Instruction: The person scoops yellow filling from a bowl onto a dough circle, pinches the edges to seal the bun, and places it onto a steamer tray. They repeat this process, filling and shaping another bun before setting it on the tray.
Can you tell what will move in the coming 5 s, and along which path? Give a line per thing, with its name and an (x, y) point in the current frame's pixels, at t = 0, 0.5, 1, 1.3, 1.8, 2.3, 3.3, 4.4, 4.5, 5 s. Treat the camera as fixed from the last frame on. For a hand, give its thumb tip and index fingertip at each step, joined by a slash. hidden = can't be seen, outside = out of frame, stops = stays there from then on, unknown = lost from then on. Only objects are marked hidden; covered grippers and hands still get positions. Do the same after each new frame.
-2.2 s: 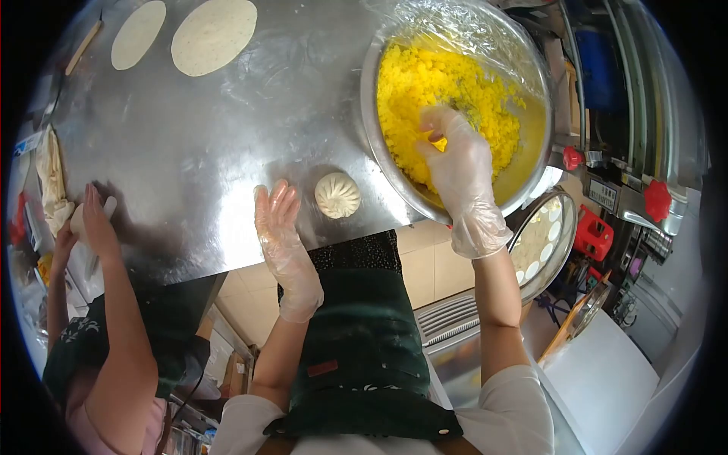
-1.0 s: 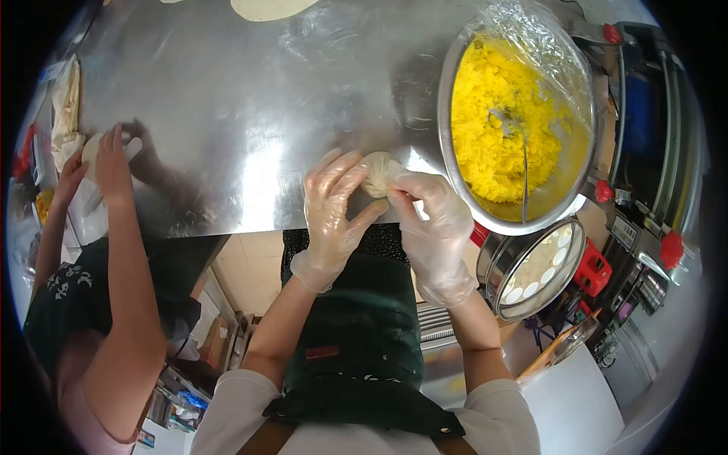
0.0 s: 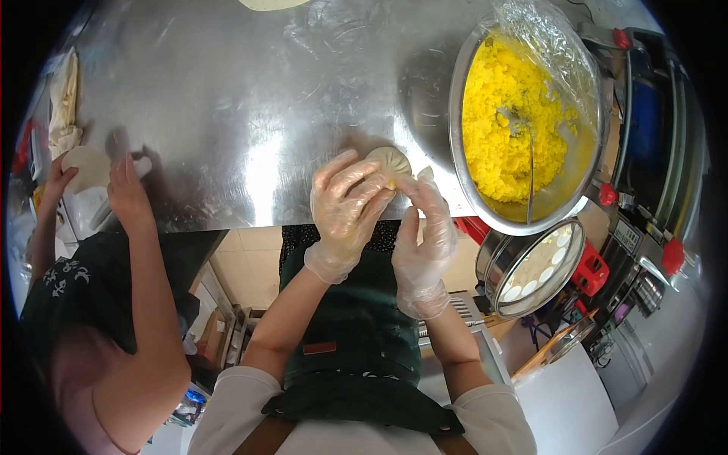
pleated white bun: (387, 167) (388, 170) (388, 170) (388, 170) (384, 166) (384, 169) (415, 192) (578, 256) (576, 251) (584, 258)
left hand: (393, 190)/(388, 179) (371, 203)/(354, 135) (315, 189)/(310, 140) (310, 185)/(306, 141) (378, 201)/(365, 169) (352, 193)/(330, 149) (374, 214)/(370, 153) (586, 253)/(581, 240) (583, 245)/(577, 233) (564, 278)/(562, 270)
right hand: (412, 207)/(413, 179) (403, 213)/(436, 164) (416, 192)/(428, 174) (416, 185)/(421, 175) (394, 190)/(403, 182) (424, 204)/(433, 181) (428, 215)/(420, 170) (578, 262)/(577, 249) (577, 258)/(574, 245) (572, 289)/(568, 273)

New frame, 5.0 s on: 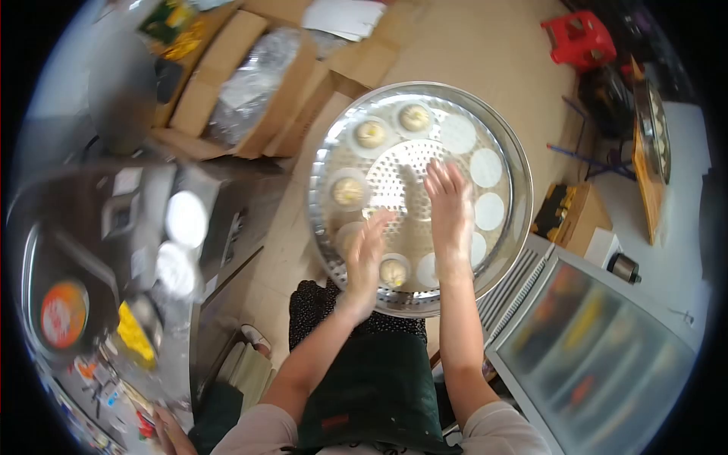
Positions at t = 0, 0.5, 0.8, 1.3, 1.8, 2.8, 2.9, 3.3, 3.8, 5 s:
round dough wrapper: (123, 341) (123, 341) (123, 341) (114, 336) (125, 316) (144, 351) (189, 309) (152, 351) hidden (152, 357)
metal spoon: (136, 327) (136, 327) (136, 327) (136, 327) (136, 327) (136, 327) (136, 327) (144, 307) (149, 314) (139, 315)
left hand: (378, 231)/(382, 210) (214, 418)/(213, 410) (188, 418)/(187, 412) (158, 405)/(159, 399) (147, 392)/(148, 386) (127, 368)/(128, 354) (175, 376)/(166, 372) (125, 381)/(125, 368) unknown
right hand: (470, 182)/(446, 162) (234, 420)/(228, 405) (176, 425)/(168, 412) (104, 338)/(101, 328) (108, 321)/(107, 313) (97, 369)/(92, 362) (98, 348)/(93, 339) (148, 317)/(150, 307) (158, 328)/(160, 321) (141, 321)/(143, 315)

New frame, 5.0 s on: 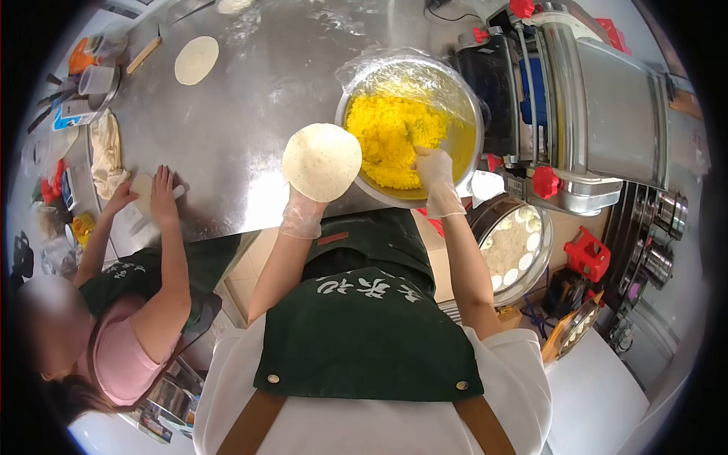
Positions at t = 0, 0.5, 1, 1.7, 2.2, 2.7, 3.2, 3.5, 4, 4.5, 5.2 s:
round dough wrapper: (322, 162) (340, 154) (383, 136) (369, 138) (339, 143) (379, 138) (402, 137) (396, 136) hidden hidden (403, 130)
metal spoon: (414, 147) (401, 149) (409, 148) (436, 145) (404, 142) (421, 146) (427, 148) (416, 152) (424, 152) (415, 147) (423, 139)
left hand: (298, 146)/(317, 134) (321, 134)/(340, 124) (373, 114)/(392, 108) (351, 112)/(371, 106) (317, 121)/(337, 115) (372, 109)/(390, 109) (392, 102)/(415, 104) (385, 103)/(407, 102) unknown
right hand: (417, 154)/(412, 148) (406, 154)/(398, 149) (414, 179)/(418, 154) (437, 169)/(438, 153) (409, 148)/(403, 141) (429, 171)/(426, 156) (424, 186)/(435, 160) (419, 193)/(422, 167) (422, 157)/(421, 151) (420, 158)/(413, 148) (422, 183)/(432, 153)

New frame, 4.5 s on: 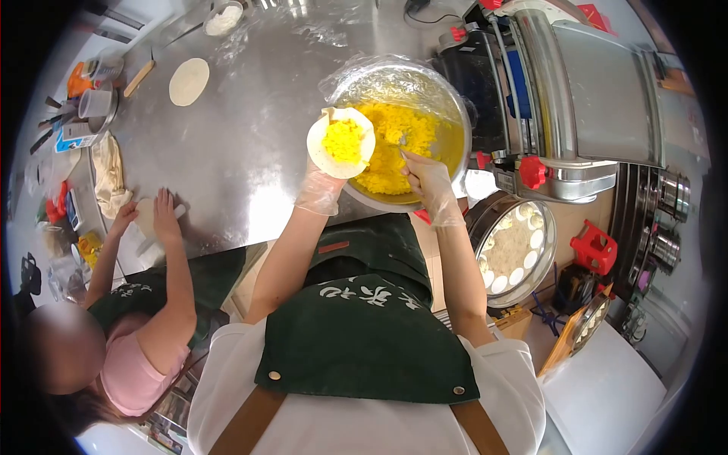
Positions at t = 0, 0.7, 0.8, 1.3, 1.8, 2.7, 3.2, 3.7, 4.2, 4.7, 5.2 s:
round dough wrapper: hidden (387, 135) (386, 136) (379, 135) (339, 134) (379, 137) (374, 140) (359, 144) (359, 137) (362, 131) (365, 151)
metal spoon: (403, 151) (407, 142) (405, 143) (396, 147) (395, 158) (404, 145) (393, 167) (427, 146) hidden hidden hidden
right hand: (407, 161)/(401, 152) (410, 185)/(416, 155) (410, 184)/(410, 154) (413, 187)/(412, 159) (395, 168)/(390, 161) (408, 184)/(410, 155) (415, 196)/(401, 174) (438, 182)/(432, 162) (399, 176)/(384, 157) (396, 169)/(403, 152) (400, 173)/(408, 168)

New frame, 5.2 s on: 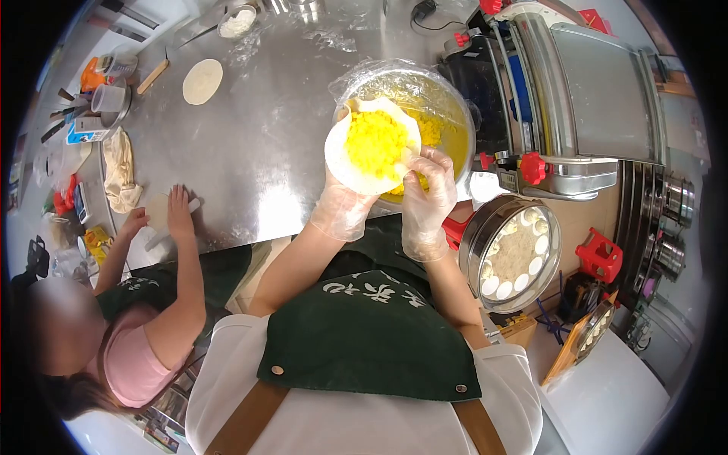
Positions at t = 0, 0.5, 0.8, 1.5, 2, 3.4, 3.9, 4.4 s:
round dough wrapper: (372, 146) (366, 155) (364, 157) (373, 160) (383, 160) (403, 161) (403, 160) (410, 158)
left hand: (348, 108)/(381, 105) (337, 118)/(378, 107) (335, 121)/(372, 110) (347, 120)/(390, 112) (370, 116)/(412, 119) (427, 154)/(428, 136) (427, 149)/(431, 139) (433, 148)/(432, 134)
right hand: (404, 169)/(412, 162) (402, 175)/(410, 154) (397, 175)/(405, 155) (410, 177)/(410, 155) (419, 177)/(418, 152) (430, 177)/(429, 152) (429, 173)/(430, 152) (435, 167)/(438, 150)

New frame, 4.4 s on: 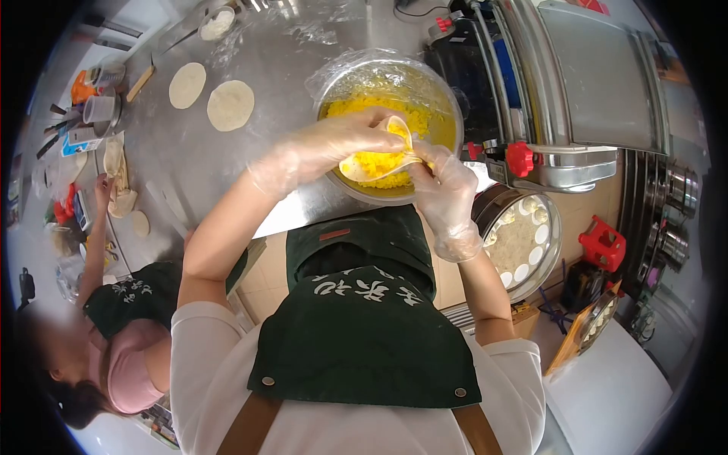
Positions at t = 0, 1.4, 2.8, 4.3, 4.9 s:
left hand: (401, 142)/(406, 126) (384, 152)/(396, 134) (368, 138)/(373, 116) (388, 155)/(398, 125) (385, 159)/(395, 129)
right hand: (411, 161)/(413, 143) (393, 176)/(403, 148) (382, 171)/(391, 159) (390, 168)/(401, 150) (389, 168)/(398, 152)

